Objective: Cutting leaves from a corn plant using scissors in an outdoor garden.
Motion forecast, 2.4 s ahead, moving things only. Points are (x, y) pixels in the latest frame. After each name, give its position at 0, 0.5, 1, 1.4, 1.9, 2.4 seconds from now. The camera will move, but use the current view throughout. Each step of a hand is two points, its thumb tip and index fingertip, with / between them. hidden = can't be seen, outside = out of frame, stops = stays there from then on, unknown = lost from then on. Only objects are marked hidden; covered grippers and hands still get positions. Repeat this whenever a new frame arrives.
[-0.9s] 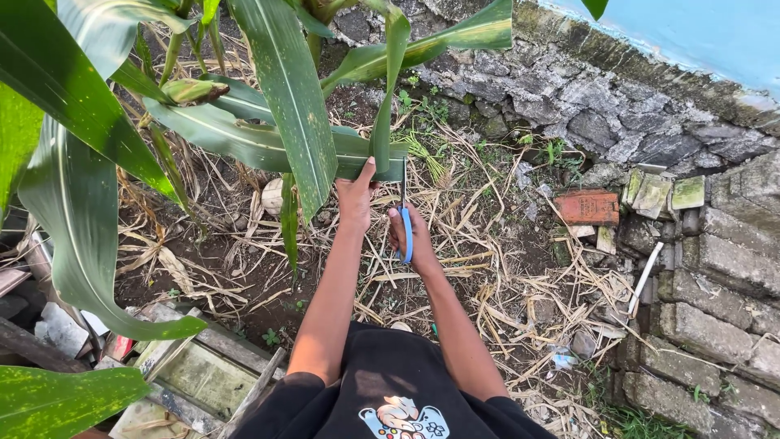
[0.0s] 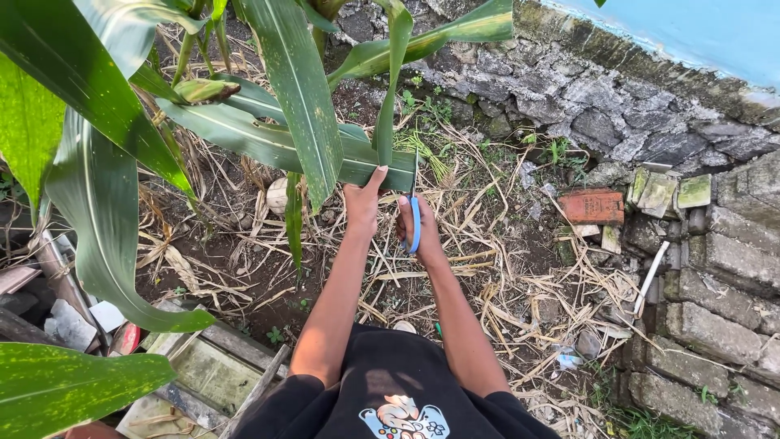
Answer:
right hand: (400, 198)/(397, 204) (398, 212)/(398, 216) (396, 210)/(397, 218) (402, 203)/(400, 212) (398, 215)/(398, 221) (402, 199)/(402, 207)

